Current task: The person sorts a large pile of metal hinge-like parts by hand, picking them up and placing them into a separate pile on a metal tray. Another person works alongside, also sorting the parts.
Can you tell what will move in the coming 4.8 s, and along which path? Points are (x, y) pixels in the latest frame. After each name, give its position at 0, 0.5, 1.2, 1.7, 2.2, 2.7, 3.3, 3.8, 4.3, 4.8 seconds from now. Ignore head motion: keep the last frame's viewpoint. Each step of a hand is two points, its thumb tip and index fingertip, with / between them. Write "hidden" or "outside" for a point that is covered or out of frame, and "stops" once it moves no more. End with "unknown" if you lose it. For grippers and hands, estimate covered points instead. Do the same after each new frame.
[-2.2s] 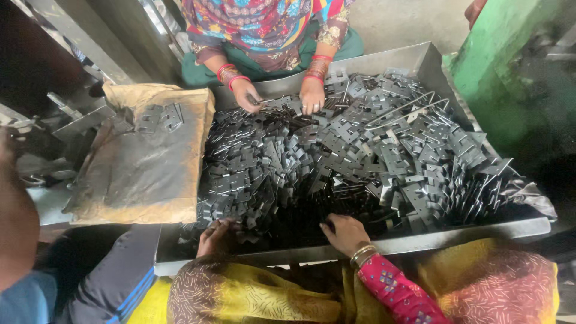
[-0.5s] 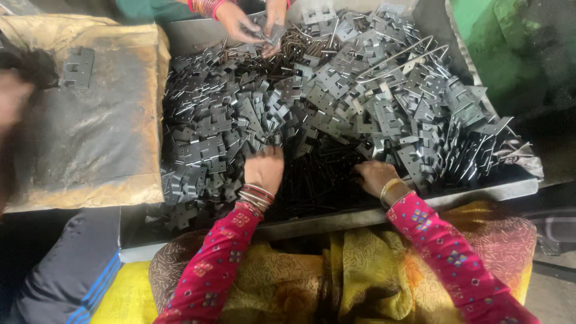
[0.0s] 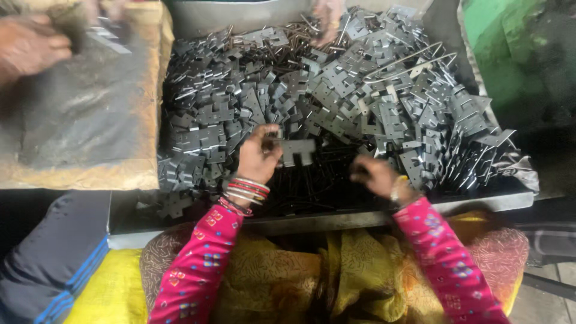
notched steel hinge leaf: (295, 152) (292, 143) (303, 152) (308, 159) (310, 160) (307, 159) (300, 153) (322, 166) (83, 99) (85, 128)
dark steel hinge leaf: hidden (377, 164) (384, 161) (404, 163) (403, 165) (387, 155) (359, 160) (328, 167) (86, 100) (100, 121)
left hand: (281, 150)/(281, 132) (286, 145)/(291, 136) (299, 155)/(298, 149) (306, 160)/(302, 157) (308, 162)/(304, 157) (305, 157)/(303, 156) (297, 149)/(297, 148) (328, 175)/(319, 149) (90, 112)/(81, 100) (262, 153)/(263, 157)
right hand: (355, 177)/(355, 166) (375, 140)/(360, 148) (421, 134)/(382, 152) (432, 129)/(400, 164) (428, 130)/(396, 166) (412, 133)/(383, 141) (349, 169)/(352, 164) (339, 151)/(328, 151) (352, 192)/(353, 180) (358, 187)/(355, 178)

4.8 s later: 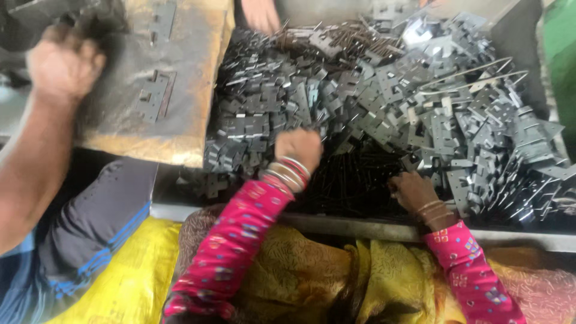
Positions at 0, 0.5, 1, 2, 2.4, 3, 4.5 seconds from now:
shiny steel hinge leaf: hidden hidden (350, 138) (371, 144) (299, 122) hidden (111, 94)
grey steel hinge leaf: hidden (415, 183) (471, 152) (409, 181) (299, 124) hidden (128, 89)
dark steel hinge leaf: hidden hidden hidden hidden hidden (456, 174) (420, 170)
left hand: (308, 144)/(308, 148) (342, 168)/(337, 168) (333, 135)/(336, 120) (379, 163)/(372, 147) (295, 126)/(294, 115) (149, 66)/(125, 56) (341, 126)/(341, 114)
right hand: (396, 194)/(395, 184) (409, 189)/(409, 182) (501, 137)/(472, 129) (416, 160)/(407, 155) (413, 173)/(430, 166) (441, 182)/(466, 184) (429, 146)/(419, 143)

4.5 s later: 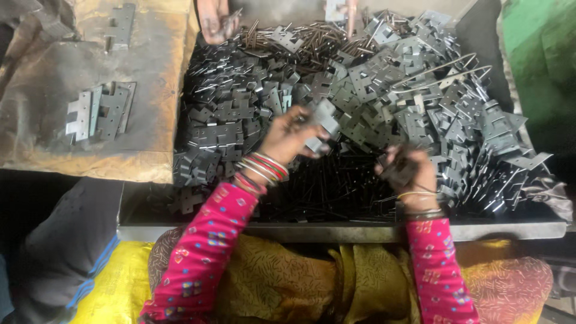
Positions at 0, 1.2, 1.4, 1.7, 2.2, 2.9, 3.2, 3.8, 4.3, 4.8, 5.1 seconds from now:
notched steel hinge leaf: (321, 124) (23, 127) stops
notched steel hinge leaf: hidden hidden hidden hidden (301, 132) (333, 146) (296, 128) (173, 81) (142, 102) (113, 122) (113, 122)
grey steel hinge leaf: hidden (401, 125) (396, 133) (405, 159) (384, 162) (358, 165) (301, 130) hidden hidden hidden hidden
grey steel hinge leaf: hidden hidden hidden hidden hidden hidden hidden hidden (410, 132) (402, 156) (386, 154)
left hand: (318, 132)/(318, 120) (130, 65)/(124, 60) (259, 114)/(259, 115) (278, 151)/(278, 150) (305, 126)/(302, 127) (341, 158)/(334, 137) (286, 127)/(288, 119) (174, 97)/(176, 90) (139, 104)/(139, 101) (233, 128)/(227, 121) (239, 142)/(226, 115)
right hand: (406, 146)/(397, 143) (383, 151)/(389, 136) (392, 151)/(393, 138) (395, 153)/(394, 145) (345, 170)/(339, 162) (367, 148)/(352, 144) (345, 151)/(344, 144) (412, 138)/(420, 142) (424, 140)/(420, 136) (397, 152)/(387, 151) (349, 173)/(348, 169)

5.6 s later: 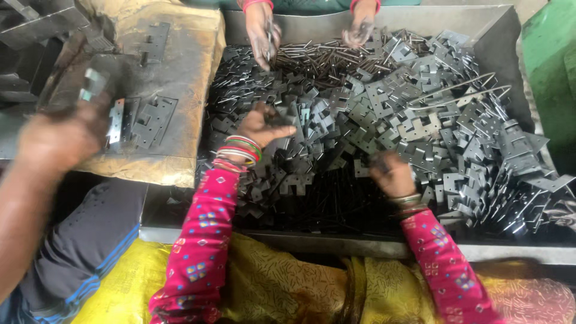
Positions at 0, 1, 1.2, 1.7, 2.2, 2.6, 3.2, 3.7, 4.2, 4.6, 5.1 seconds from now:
notched steel hinge leaf: (286, 121) (312, 122) (251, 85) (209, 89) (171, 92) hidden hidden hidden hidden hidden hidden
grey steel hinge leaf: hidden hidden hidden (411, 157) (437, 174) (425, 178) (408, 183) hidden hidden hidden hidden
notched steel hinge leaf: hidden hidden hidden hidden hidden (334, 172) (314, 132) (341, 154) (184, 81) (164, 104) (164, 104)
left hand: (290, 133)/(274, 112) (300, 142)/(300, 120) (237, 104)/(237, 91) (188, 81)/(173, 65) (311, 182)/(307, 180) (337, 196)/(330, 170) (321, 134)/(318, 124) (331, 165)/(331, 149) (176, 102)/(173, 96) (275, 123)/(264, 121) (280, 162)/(276, 161)
right hand: (376, 168)/(378, 156) (405, 161)/(416, 162) (422, 149)/(423, 151) (400, 155)/(402, 147) (443, 164)/(448, 152) (359, 191)/(365, 184) (415, 158)/(405, 160) (372, 175)/(384, 170) (392, 169)/(410, 166) (389, 170)/(410, 167) (433, 164)/(428, 163)

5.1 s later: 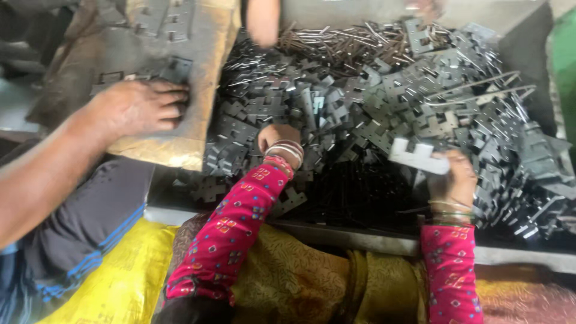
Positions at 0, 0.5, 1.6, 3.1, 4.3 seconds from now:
shiny steel hinge leaf: (419, 157) (379, 150) hidden hidden hidden
notched steel hinge leaf: hidden (328, 124) (312, 113) hidden hidden
left hand: (289, 147)/(284, 145) (327, 131)/(319, 122) (307, 123)/(308, 114) (334, 173)/(334, 167) (347, 157)/(346, 136)
right hand: (447, 158)/(442, 156) (377, 155)/(385, 151) (387, 146)/(402, 143) (397, 145)/(397, 141) (373, 157)/(372, 147)

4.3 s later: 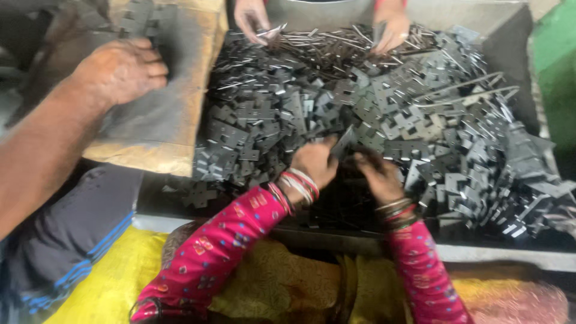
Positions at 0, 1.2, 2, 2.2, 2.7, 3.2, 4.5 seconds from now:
notched steel hinge leaf: (343, 144) (131, 101) (131, 101) (131, 101) hidden hidden hidden
notched steel hinge leaf: hidden hidden hidden (389, 138) (352, 128) (254, 86) (157, 98)
left hand: (337, 158)/(336, 138) (250, 90)/(239, 77) (372, 147)/(371, 146) (370, 130)/(373, 136) (341, 129)/(340, 119) (245, 106)/(246, 98) (333, 162)/(337, 148)
right hand: (363, 159)/(362, 149) (416, 146)/(424, 147) (399, 159)/(408, 157) (393, 171)/(395, 159) (436, 161)/(426, 158) (402, 175)/(420, 165) (380, 175)/(383, 171)

